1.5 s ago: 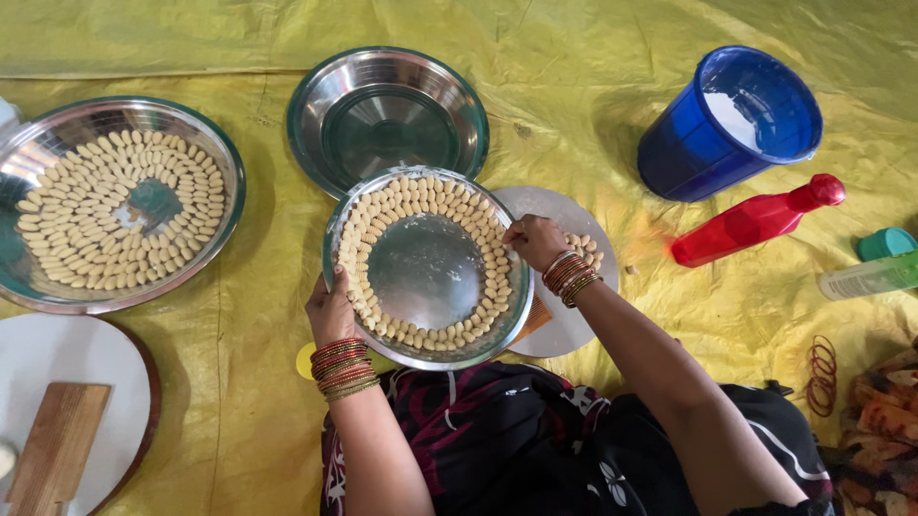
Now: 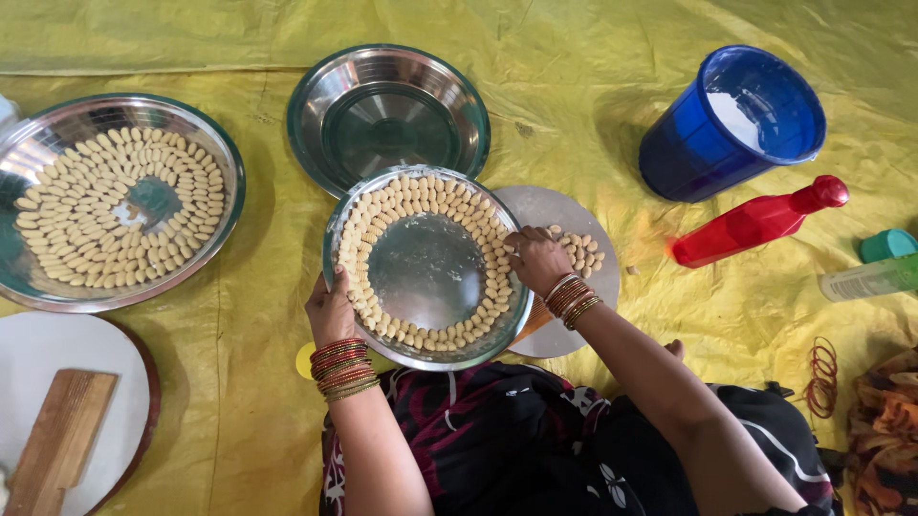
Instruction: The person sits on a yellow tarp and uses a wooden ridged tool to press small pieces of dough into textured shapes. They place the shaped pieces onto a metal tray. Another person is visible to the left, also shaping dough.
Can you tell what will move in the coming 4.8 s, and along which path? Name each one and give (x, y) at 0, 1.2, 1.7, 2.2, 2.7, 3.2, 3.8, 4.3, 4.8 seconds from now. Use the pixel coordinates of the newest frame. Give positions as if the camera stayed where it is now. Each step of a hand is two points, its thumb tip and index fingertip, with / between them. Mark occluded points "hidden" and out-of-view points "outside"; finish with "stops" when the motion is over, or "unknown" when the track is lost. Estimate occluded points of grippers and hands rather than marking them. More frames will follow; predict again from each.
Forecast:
right hand: (512, 256)/(507, 243) (516, 240)/(511, 238) (543, 236)/(538, 225) (516, 248)/(515, 244) (521, 245)/(517, 243) (522, 234)/(515, 236) (535, 236)/(540, 230) (549, 232)/(546, 227) (549, 232)/(543, 226)

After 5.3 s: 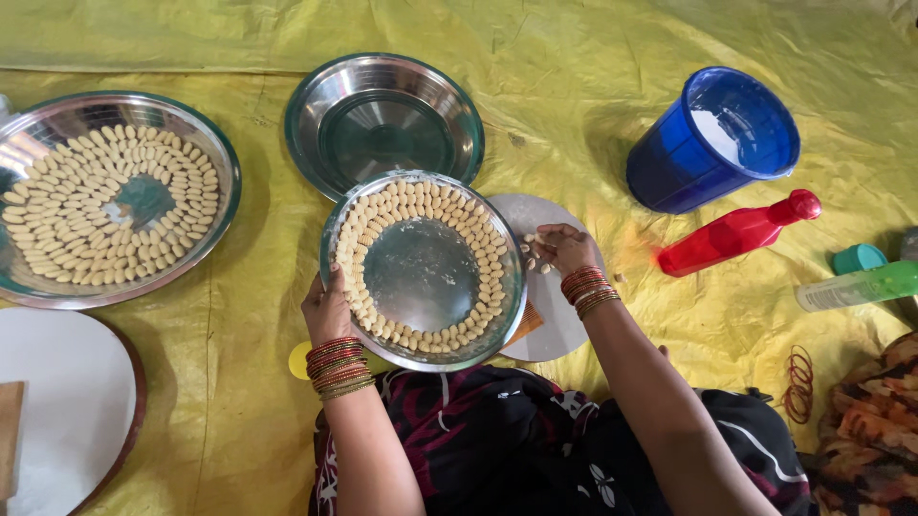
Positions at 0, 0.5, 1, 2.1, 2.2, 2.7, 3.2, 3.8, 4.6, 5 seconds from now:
small ridged dough piece: (529, 238) (510, 251) (505, 251) hidden hidden hidden hidden hidden hidden hidden
small ridged dough piece: hidden hidden hidden hidden hidden (540, 236) (511, 257) (509, 259) hidden hidden
right hand: (548, 235)/(541, 232) (515, 253)/(510, 248) (507, 251)/(509, 250) (550, 229)/(545, 225) (542, 236)/(533, 228) (541, 236)/(535, 228) (518, 257)/(513, 254) (521, 247)/(515, 250) (534, 266)/(528, 256) (547, 254)/(542, 251)

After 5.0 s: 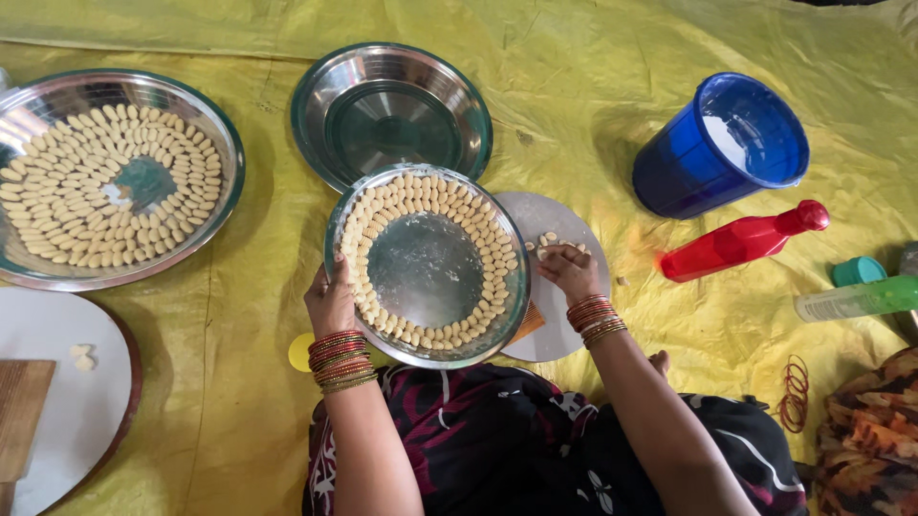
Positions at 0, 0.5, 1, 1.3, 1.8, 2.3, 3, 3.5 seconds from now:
small ridged dough piece: (541, 257) (516, 268) (510, 269) (510, 271) (510, 271) (510, 271) hidden hidden
small ridged dough piece: hidden hidden hidden hidden hidden (539, 242) (482, 285) (483, 285)
right hand: (551, 255)/(545, 251) (521, 268)/(520, 268) (514, 265)/(516, 263) (533, 250)/(533, 250) (533, 248)/(526, 240) (552, 240)/(544, 237) (495, 284)/(492, 273) (490, 286)/(485, 283)

